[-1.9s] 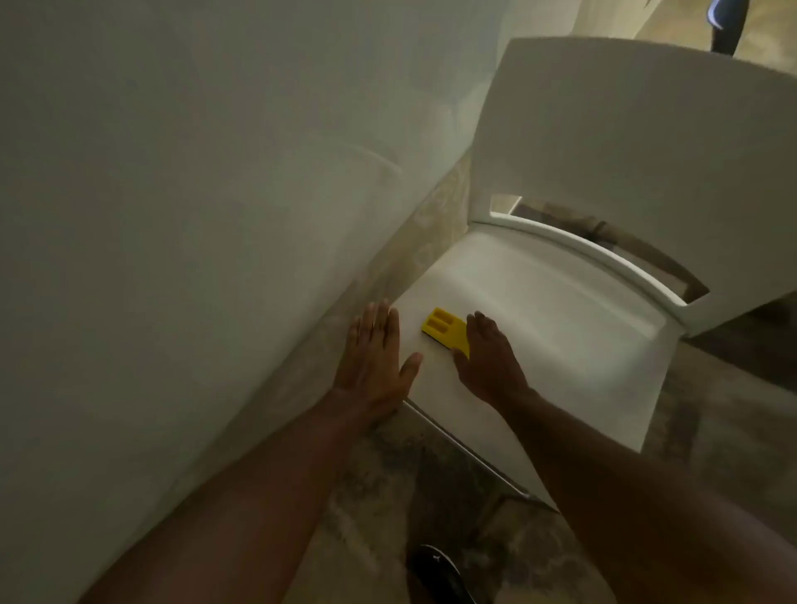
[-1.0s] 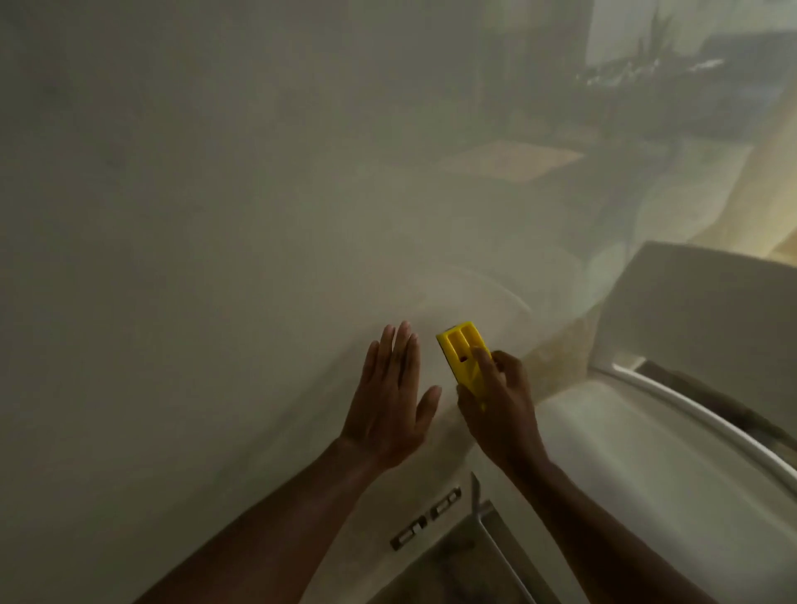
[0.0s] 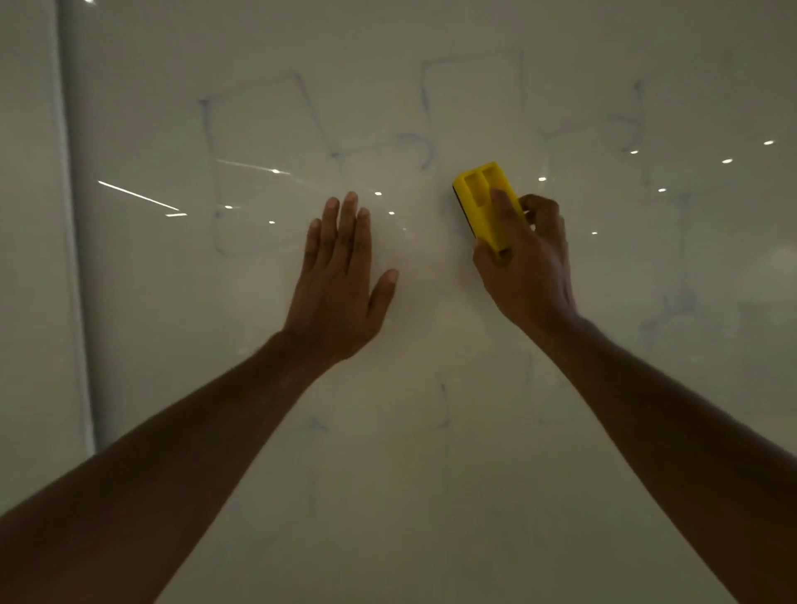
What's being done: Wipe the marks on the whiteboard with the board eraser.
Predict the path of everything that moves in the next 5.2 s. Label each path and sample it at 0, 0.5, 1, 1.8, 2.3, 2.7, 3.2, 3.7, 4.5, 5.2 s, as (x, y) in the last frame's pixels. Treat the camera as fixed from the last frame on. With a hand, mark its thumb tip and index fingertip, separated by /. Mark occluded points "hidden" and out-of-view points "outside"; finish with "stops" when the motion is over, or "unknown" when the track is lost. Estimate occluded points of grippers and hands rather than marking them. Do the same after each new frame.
yellow board eraser: (489, 209) (419, 150) (358, 105) (215, 156) (233, 46) (296, 139) (315, 127) (363, 39) (437, 116) (531, 161)
left hand: (388, 267)/(354, 211) (221, 247)/(192, 202) (185, 253)/(176, 212) (172, 257)/(162, 217) (177, 254)/(164, 216) (214, 238)/(199, 202) (253, 226)/(237, 185) (260, 225)/(242, 187) (355, 200)/(338, 161) (395, 200)/(386, 161)
right hand: (481, 246)/(499, 190) (404, 190)/(410, 132) (357, 149)/(351, 96) (238, 177)/(196, 147) (252, 83)/(214, 33) (318, 165)/(285, 129) (339, 150)/(305, 116) (381, 75)/(354, 24) (455, 146)/(426, 101) (545, 191)/(524, 146)

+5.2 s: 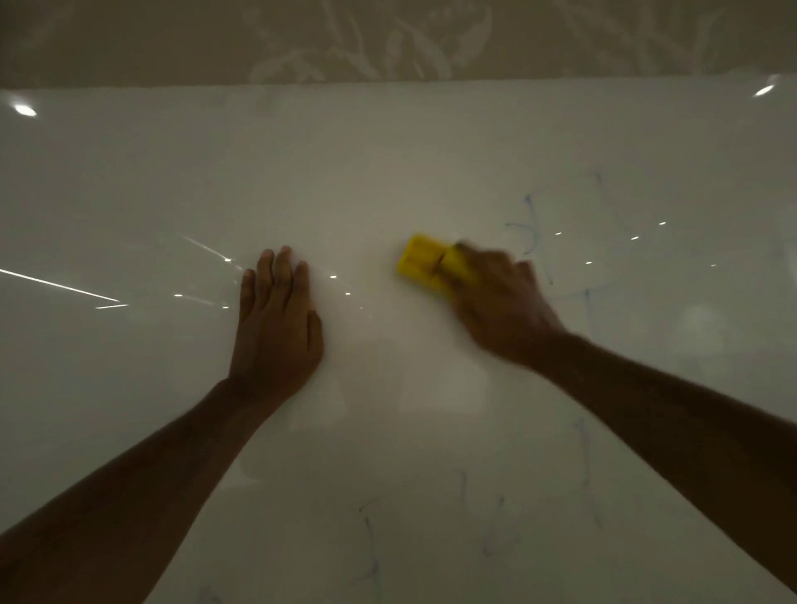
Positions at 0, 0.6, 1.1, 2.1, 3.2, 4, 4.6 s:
yellow board eraser: (437, 266) (575, 248) (584, 239) (534, 349) (576, 418) (753, 532) (435, 449)
left hand: (304, 309)/(296, 269) (343, 299)/(334, 264) (407, 282)/(390, 250) (414, 299)/(397, 264) (431, 340)/(418, 294) (401, 367)/(393, 318) (286, 388)/(279, 337)
right hand: (454, 294)/(427, 255) (576, 284)/(573, 231) (593, 271)/(586, 224) (555, 376)/(530, 344) (589, 457)/(574, 414) (717, 545)/(767, 520) (450, 493)/(434, 452)

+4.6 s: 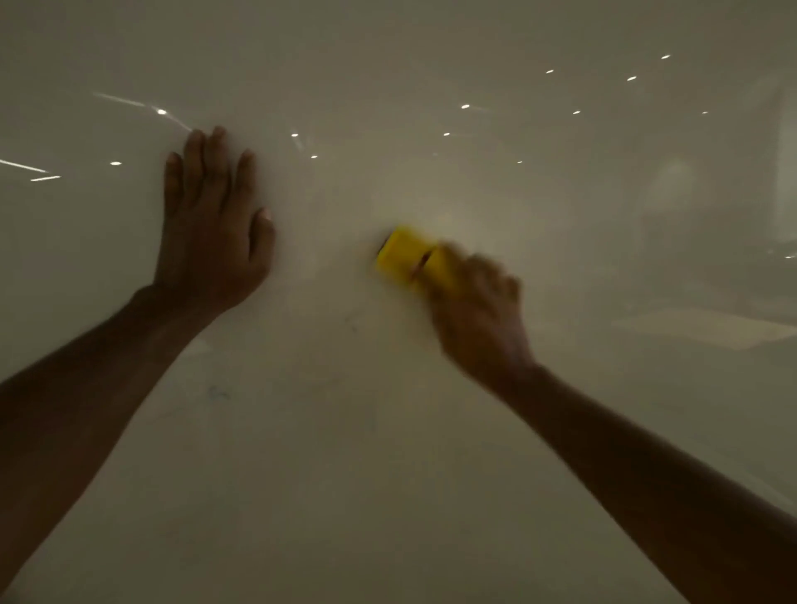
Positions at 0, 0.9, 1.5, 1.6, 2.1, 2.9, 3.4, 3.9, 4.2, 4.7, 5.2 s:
yellow board eraser: (418, 262) (195, 515) (179, 565) (151, 466) (249, 485) (524, 296) (526, 347) (518, 428) (689, 321) (659, 247) (421, 205)
left hand: (256, 206)/(237, 148) (64, 317)/(39, 265) (51, 333)/(37, 279) (53, 333)/(38, 280) (103, 322)/(66, 273) (255, 291)/(216, 240) (324, 262)/(290, 212) (364, 241)/(334, 187) (364, 246)/(333, 195) (350, 246)/(319, 194) (222, 217)/(180, 168)
right hand: (432, 300)/(417, 262) (225, 519)/(182, 524) (203, 570)/(173, 575) (188, 479)/(127, 479) (283, 486)/(227, 498) (523, 329)/(524, 287) (540, 376)/(522, 347) (534, 446)/(510, 428) (658, 340)/(697, 312) (631, 277)/(672, 236) (437, 249)/(412, 198)

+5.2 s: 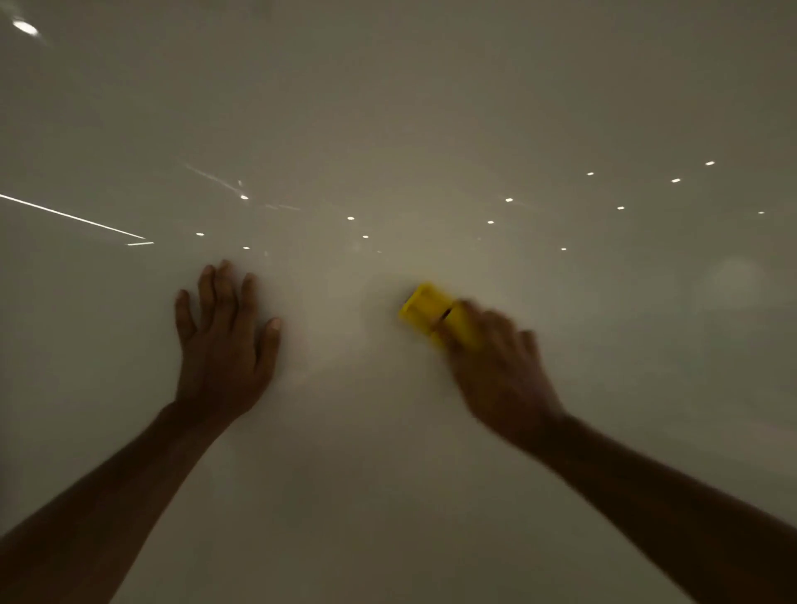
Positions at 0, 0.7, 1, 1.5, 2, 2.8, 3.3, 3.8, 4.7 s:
yellow board eraser: (442, 318) (238, 136) (128, 88) (361, 72) (311, 357) hidden hidden outside (523, 501)
left hand: (269, 315)/(243, 274) (156, 314)/(131, 269) (162, 317)/(136, 271) (153, 317)/(132, 274) (176, 320)/(145, 279) unknown
right hand: (456, 357)/(434, 311) (257, 166)/(223, 126) (157, 129)/(105, 81) (361, 118)/(360, 57) (332, 383)/(297, 357) unknown

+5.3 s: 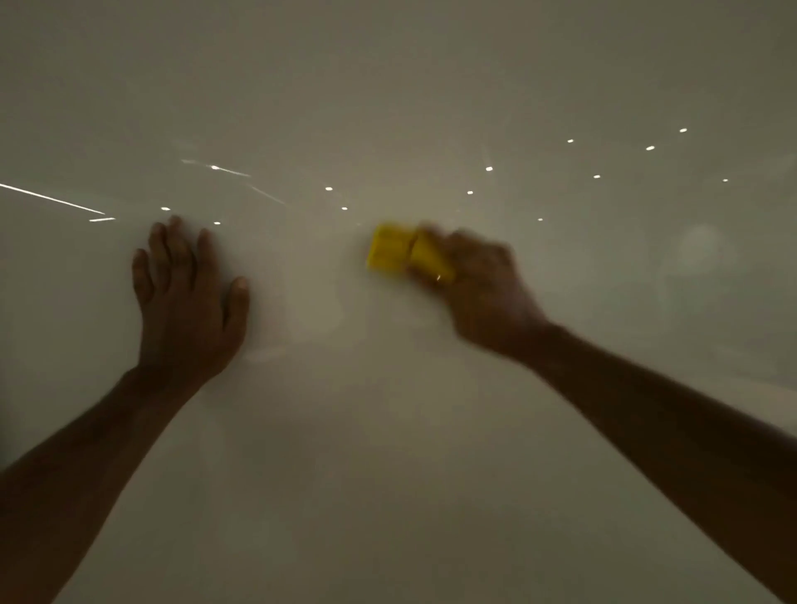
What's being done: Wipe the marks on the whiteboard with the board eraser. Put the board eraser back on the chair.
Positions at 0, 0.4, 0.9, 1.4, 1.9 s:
yellow board eraser: (410, 254) (299, 186) (468, 362) (772, 418) outside
left hand: (236, 278)/(198, 231) (214, 283)/(175, 240) (265, 302)/(232, 258) (442, 313)/(415, 270) (686, 421)/(655, 369)
right hand: (443, 282)/(408, 252) (345, 223)/(293, 180) (484, 399)/(461, 365) (737, 442)/(775, 417) outside

